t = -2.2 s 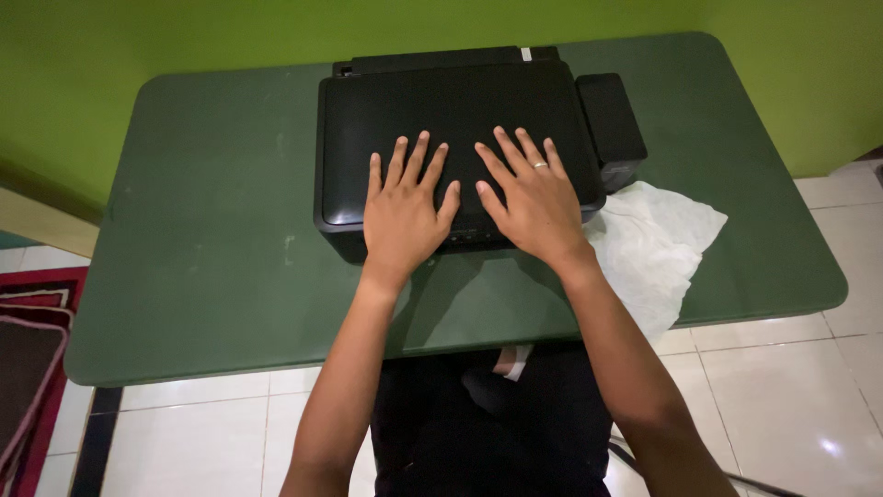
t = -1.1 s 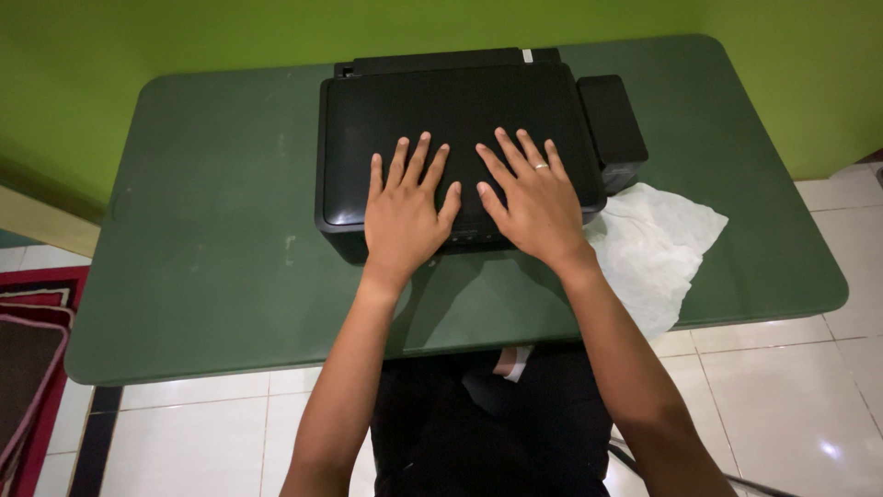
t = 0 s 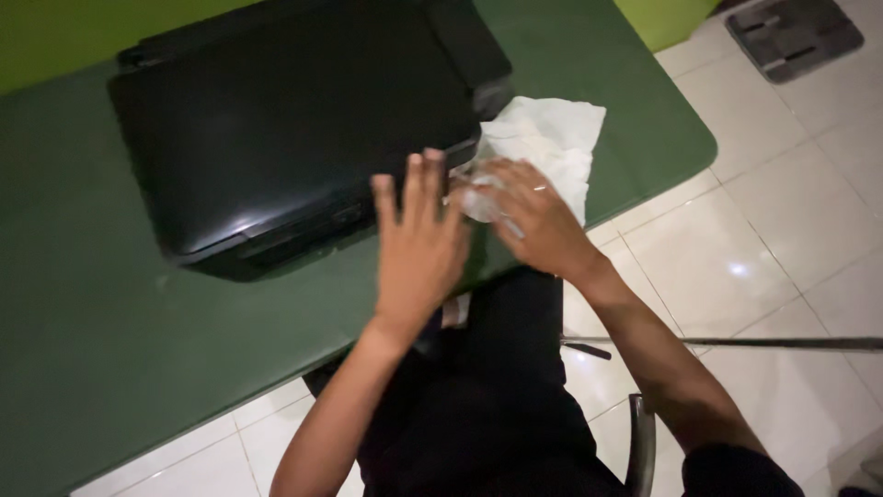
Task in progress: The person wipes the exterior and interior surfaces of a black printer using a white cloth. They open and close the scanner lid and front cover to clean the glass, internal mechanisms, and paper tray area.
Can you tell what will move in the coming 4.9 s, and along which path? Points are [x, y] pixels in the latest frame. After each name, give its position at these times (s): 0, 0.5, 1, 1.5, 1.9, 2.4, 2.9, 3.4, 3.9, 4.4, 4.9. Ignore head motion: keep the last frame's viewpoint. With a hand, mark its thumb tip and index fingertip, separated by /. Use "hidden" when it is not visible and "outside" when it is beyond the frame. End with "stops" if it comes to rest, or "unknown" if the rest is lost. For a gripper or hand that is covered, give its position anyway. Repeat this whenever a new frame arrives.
white cloth: [541, 152] [559, 169] [556, 171] [605, 137] [531, 139] [464, 172] [475, 98] [379, 131] [235, 191] [395, 121] [163, 191]
left hand: [457, 227]/[451, 182] [529, 185]/[530, 145] [528, 179]/[541, 160] [565, 165]/[577, 125] [495, 171]/[482, 133] [408, 142]/[308, 93] [275, 157]/[225, 113] [135, 252]/[100, 230] [177, 258]/[189, 234] [188, 262]/[195, 238] [208, 261]/[200, 243]
right hand: [492, 220]/[474, 183] [553, 185]/[570, 145] [562, 173]/[564, 154] [626, 137]/[586, 117] [563, 140]/[529, 110] [450, 155]/[448, 110] [422, 160]/[412, 104] [401, 152]/[363, 108] [229, 230]/[205, 177] [375, 120]/[377, 73] [146, 229]/[121, 178]

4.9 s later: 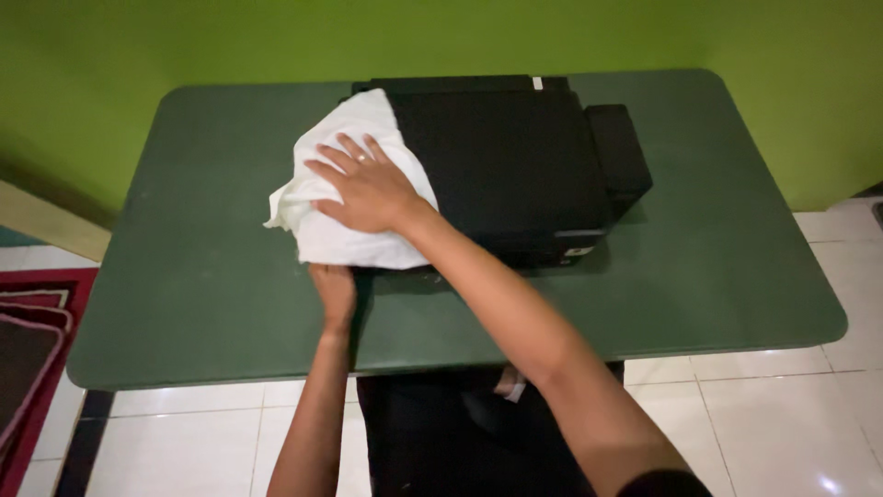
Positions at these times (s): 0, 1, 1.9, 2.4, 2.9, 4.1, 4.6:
white cloth: [353, 182] [480, 132] [387, 134] [543, 132] [546, 157] [435, 171] [493, 190]
right hand: [317, 207]/[313, 164] [449, 121]/[468, 95] [365, 128]/[375, 95] [524, 113]/[547, 83] [525, 142]/[551, 111] [413, 176]/[424, 137] [486, 206]/[481, 170]

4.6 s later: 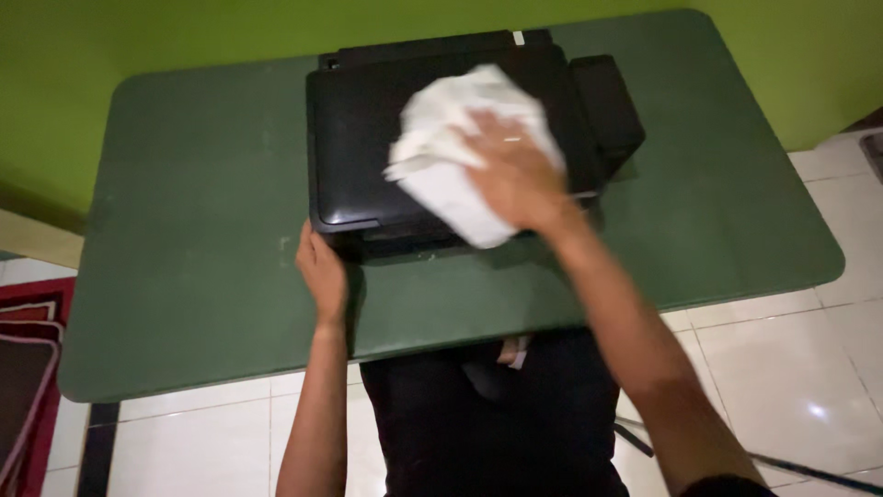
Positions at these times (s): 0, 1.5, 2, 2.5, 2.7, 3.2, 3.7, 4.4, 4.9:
white cloth: [472, 152] [555, 191] [344, 236] [423, 262] [483, 256] [470, 264] [502, 254] [425, 272] [509, 259]
left hand: [313, 231]/[320, 214] [296, 232]/[316, 212] [300, 234]/[295, 217] [262, 241]/[314, 215] [267, 241]/[316, 214] [268, 239]/[315, 214] stops
right hand: [467, 170]/[458, 132] [559, 226]/[525, 221] [371, 268]/[323, 254] [443, 261]/[402, 250] [500, 259]/[481, 247] [452, 275]/[458, 276] [478, 248]/[497, 245] [399, 260]/[393, 238] [499, 245]/[509, 222]

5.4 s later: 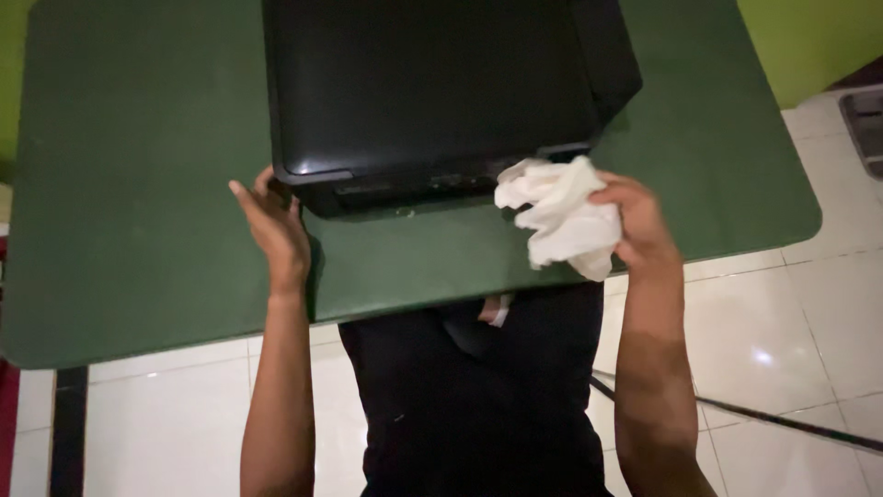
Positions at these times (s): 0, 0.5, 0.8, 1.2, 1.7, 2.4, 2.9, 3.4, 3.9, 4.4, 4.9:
white cloth: [563, 213] [633, 171] [554, 115] [567, 108] [521, 105] [349, 55] [518, 42] [507, 84] [518, 78] [524, 93] [520, 85]
narrow black paper feed flap: hidden hidden hidden hidden hidden hidden outside outside outside [403, 1] [403, 1]
left hand: [233, 192]/[282, 168] [233, 193]/[282, 171] [238, 190]/[280, 171] [239, 186]/[282, 170] [241, 184]/[273, 168] [253, 186]/[274, 174] [269, 138]/[254, 109] outside outside outside outside
right hand: [596, 195]/[576, 175] [666, 195]/[653, 160] [597, 130]/[600, 111] [600, 135]/[595, 121] [515, 126]/[523, 91] [320, 54]/[296, 15] [506, 28]/outside [491, 110]/[478, 75] [503, 104]/[494, 63] [511, 102]/[511, 58] [509, 102]/[508, 57]

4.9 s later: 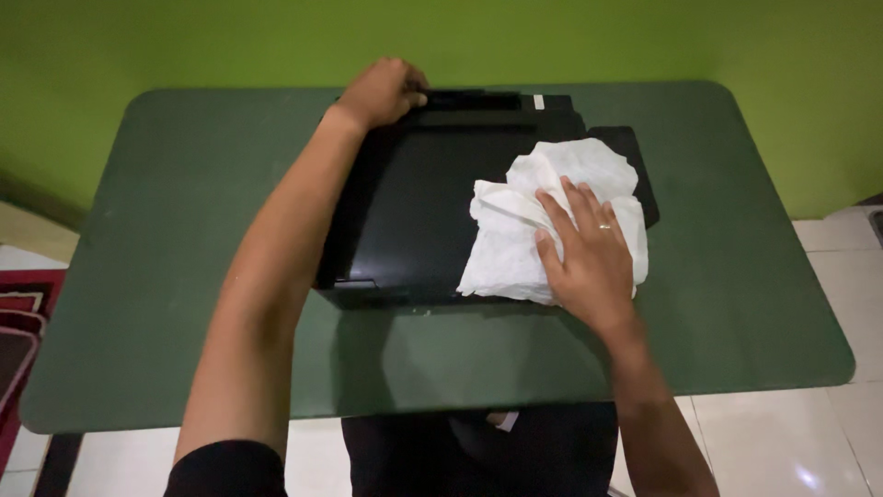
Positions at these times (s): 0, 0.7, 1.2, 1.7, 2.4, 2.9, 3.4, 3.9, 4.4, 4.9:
white cloth: [552, 221] [551, 216] [553, 215] [563, 223] [515, 55] [463, 36] [468, 33] [451, 41] [477, 41] [451, 37]
black printer paper support: [462, 99] [447, 65] [448, 60] [454, 57] [434, 66] [421, 62] [434, 63] [446, 64] [427, 63] [437, 58]
left hand: [421, 100]/[425, 85] [416, 15]/[418, 16] outside outside [380, 7]/outside [393, 6]/[395, 4] [394, 9]/[399, 0] outside/[397, 2] outside/[402, 7] outside/[391, 19]
right hand: [540, 235]/[542, 194] [542, 232]/[542, 191] [543, 232]/[544, 189] [554, 226]/[548, 190] [531, 33]/[509, 5] [443, 69]/[425, 13] [446, 53]/outside [405, 64]/[400, 3] [459, 80]/[451, 24] [400, 51]/outside

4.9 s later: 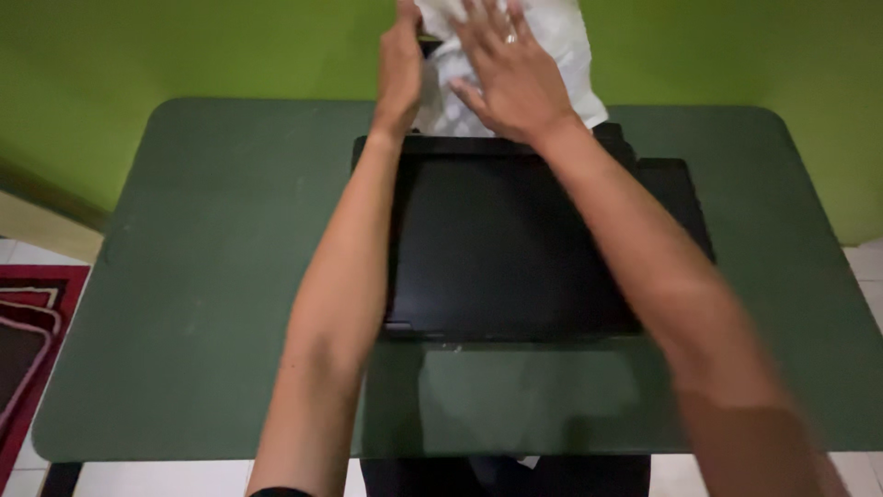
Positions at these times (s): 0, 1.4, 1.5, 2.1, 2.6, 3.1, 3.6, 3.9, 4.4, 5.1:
white cloth: [504, 66] [499, 61] [506, 62] [512, 59] [494, 56] [659, 58] [556, 65] [506, 57] [470, 74] [545, 76]
left hand: [401, 4]/[433, 42] [403, 2]/[441, 23] [400, 2]/[445, 22] [403, 5]/[448, 23] [413, 12]/outside [447, 46]/[451, 29] [390, 36]/[412, 49] [391, 37]/[422, 63] [362, 35]/[409, 36] [363, 37]/[421, 64]
right hand: [448, 80]/[450, 11] [470, 86]/[461, 24] [489, 80]/[481, 21] [506, 93]/[501, 33] [485, 66]/[450, 32] [730, 39]/[723, 2] [559, 124]/[540, 77] [492, 116]/[473, 64] [424, 148]/[415, 113] [563, 135]/[538, 108]

